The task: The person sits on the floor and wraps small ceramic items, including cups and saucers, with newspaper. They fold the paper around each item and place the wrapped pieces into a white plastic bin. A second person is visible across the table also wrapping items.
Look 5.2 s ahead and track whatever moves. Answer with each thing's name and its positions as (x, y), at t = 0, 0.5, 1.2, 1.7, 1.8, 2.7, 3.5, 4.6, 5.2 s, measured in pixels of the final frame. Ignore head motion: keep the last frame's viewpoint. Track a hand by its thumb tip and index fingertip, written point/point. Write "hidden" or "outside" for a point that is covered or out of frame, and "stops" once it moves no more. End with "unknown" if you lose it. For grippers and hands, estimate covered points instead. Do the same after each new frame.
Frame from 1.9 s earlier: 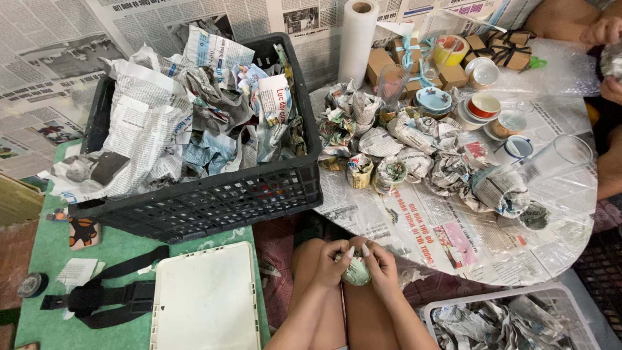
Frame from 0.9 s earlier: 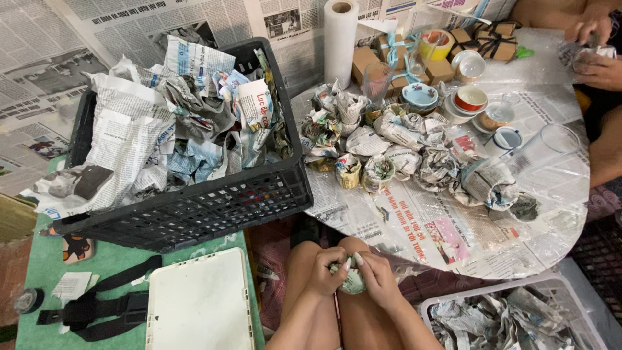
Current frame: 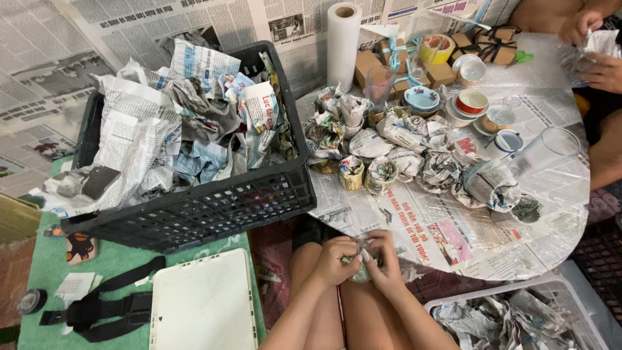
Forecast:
cup wrapped in greenish newspaper: (360, 262) (364, 266) (374, 270) (376, 272) (377, 274) (401, 239) (400, 213) (372, 217) (375, 220)
left hand: (360, 258)/(361, 257) (363, 264)/(360, 260) (371, 269)/(361, 271) (374, 271)/(362, 273) (373, 269)/(358, 272) (373, 238)/(379, 216) (374, 228)/(373, 203) (372, 229)/(369, 207) (361, 225)/(365, 206)
right hand: (367, 254)/(370, 251) (365, 256)/(371, 265) (369, 259)/(372, 270) (371, 258)/(370, 267) (373, 259)/(370, 267) (381, 258)/(388, 255) (396, 225)/(402, 203) (385, 219)/(375, 201) (381, 226)/(370, 201)

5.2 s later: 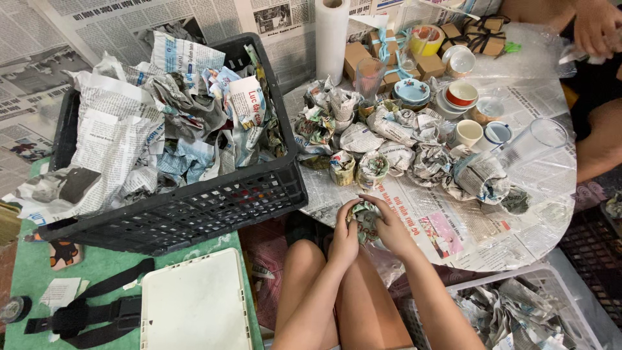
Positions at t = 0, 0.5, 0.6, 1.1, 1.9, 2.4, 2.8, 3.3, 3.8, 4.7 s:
cup wrapped in greenish newspaper: (365, 220) (372, 216) (370, 213) (370, 215) (375, 220) (436, 173) (430, 123) stops
light blue floral bowl: (412, 90) (412, 90) (412, 90) (412, 90) (412, 90) (412, 90) (412, 90) (412, 90) (407, 87) (406, 209)
left hand: (354, 220)/(357, 201) (363, 229)/(365, 199) (361, 227)/(362, 198) (360, 216)/(362, 200) (355, 205)/(367, 198) (389, 192)/(399, 190) (412, 188)/(422, 185) (400, 158)/(405, 151) (394, 157)/(401, 157) (396, 218)/(387, 225)
right hand: (373, 220)/(362, 196) (383, 220)/(375, 197) (377, 219)/(373, 197) (381, 216)/(376, 196) (374, 247)/(380, 192) (422, 187)/(450, 155) (416, 137)/(443, 107) (433, 94)/(433, 80) (413, 94)/(406, 89) (413, 240)/(403, 223)

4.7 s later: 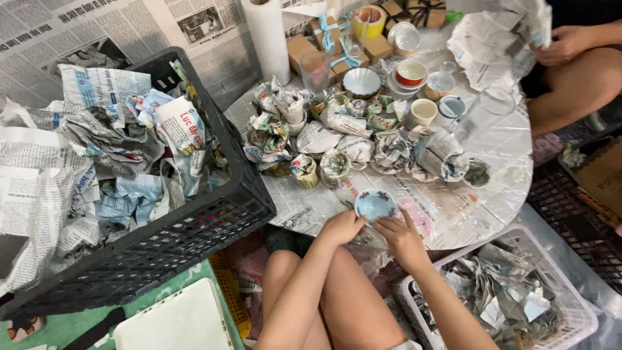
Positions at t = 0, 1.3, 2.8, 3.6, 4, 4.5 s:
newspaper sheet with blue headline: hidden (495, 292) (371, 279) (339, 298) (342, 303) (337, 270)
left hand: (367, 217)/(361, 224) (439, 301)/(432, 295) (329, 293)/(329, 279) (271, 298)/(273, 300) (289, 316)/(267, 297) (364, 306)/(345, 255)
right hand: (387, 235)/(375, 221) (470, 303)/(480, 295) (411, 275)/(408, 287) (392, 282)/(388, 264) (378, 282)/(376, 269) (384, 230)/(381, 221)

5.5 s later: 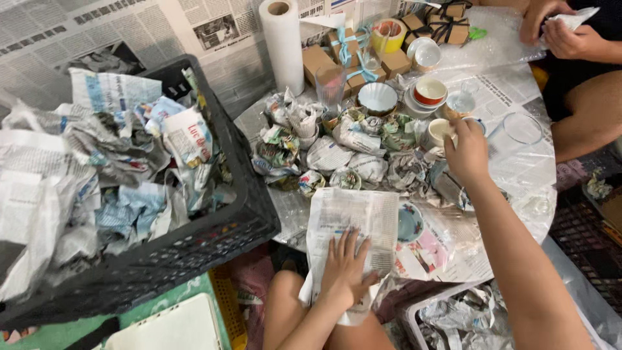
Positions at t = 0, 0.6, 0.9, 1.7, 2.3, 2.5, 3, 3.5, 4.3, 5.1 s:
newspaper sheet with blue headline: (352, 238) (347, 239) (347, 244) (320, 289) (313, 314) (313, 314) (321, 307) (324, 312) (311, 295) (311, 289)
small red bowl with cream interior: (430, 92) (429, 90) (422, 87) (330, 281) (309, 315) (311, 317) (311, 309) (317, 317) hidden hidden
left hand: (378, 275)/(366, 238) (357, 264)/(366, 235) (358, 279)/(359, 243) (350, 322)/(334, 295) (267, 337)/(262, 330) (270, 340)/(271, 341) (293, 330)/(296, 318) (315, 342)/(309, 317) (314, 335)/(299, 318) (303, 305)/(271, 285)
right hand: (447, 138)/(450, 123) (426, 106)/(431, 100) (419, 111)/(426, 110) (344, 304)/(346, 296) (323, 340)/(323, 325) (327, 340)/(326, 325) (337, 337)/(328, 323) outside/(351, 335) (316, 323)/(316, 308) outside/(314, 332)

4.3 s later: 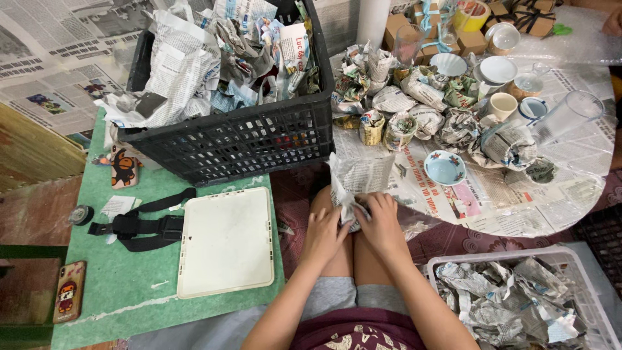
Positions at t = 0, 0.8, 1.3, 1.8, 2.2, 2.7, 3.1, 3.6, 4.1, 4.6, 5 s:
newspaper sheet with blue headline: (357, 190) (355, 193) (357, 193) (363, 197) (367, 190) (348, 214) (353, 207) (351, 204) (348, 206) (354, 212) (354, 209)
left hand: (351, 222)/(341, 208) (343, 209)/(320, 189) (343, 196)/(343, 188) (352, 228)/(355, 211) (352, 228)/(351, 213) (350, 232)/(334, 207) (349, 228)/(347, 211) (351, 228)/(351, 214) (339, 205)/(332, 186) (343, 214)/(349, 197) (341, 200)/(350, 194)
right hand: (356, 210)/(359, 198) (352, 234)/(352, 220) (358, 235)/(351, 224) (356, 234)/(357, 224) (373, 205)/(401, 177) (364, 224)/(356, 213) (370, 222)/(382, 199) (359, 230)/(358, 215) (348, 234)/(348, 217) (350, 224)/(350, 215) (351, 216)/(353, 207)

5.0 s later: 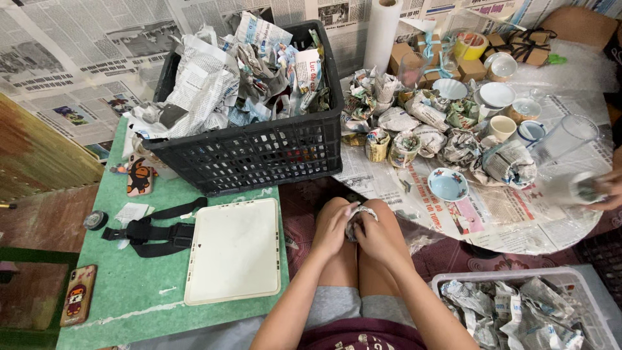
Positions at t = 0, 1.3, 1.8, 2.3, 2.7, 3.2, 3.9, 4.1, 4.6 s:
newspaper sheet with blue headline: (359, 220) (350, 222) (361, 223) (366, 224) (363, 222) (351, 211) (364, 213) (381, 208) (464, 210)
left hand: (347, 210)/(355, 205) (334, 216)/(348, 200) (368, 232)/(371, 210) (363, 230)/(375, 211) (368, 229)/(373, 213) (331, 200)/(353, 194) (347, 204)/(369, 204) (359, 199)/(381, 200) (407, 205)/(418, 205)
right hand: (356, 227)/(357, 218) (369, 241)/(369, 245) (368, 228)/(365, 235) (364, 259)/(373, 263) (350, 248)/(349, 244) (378, 222)/(381, 209) (363, 246)/(366, 221) (380, 238)/(379, 218) (458, 228)/(467, 215)

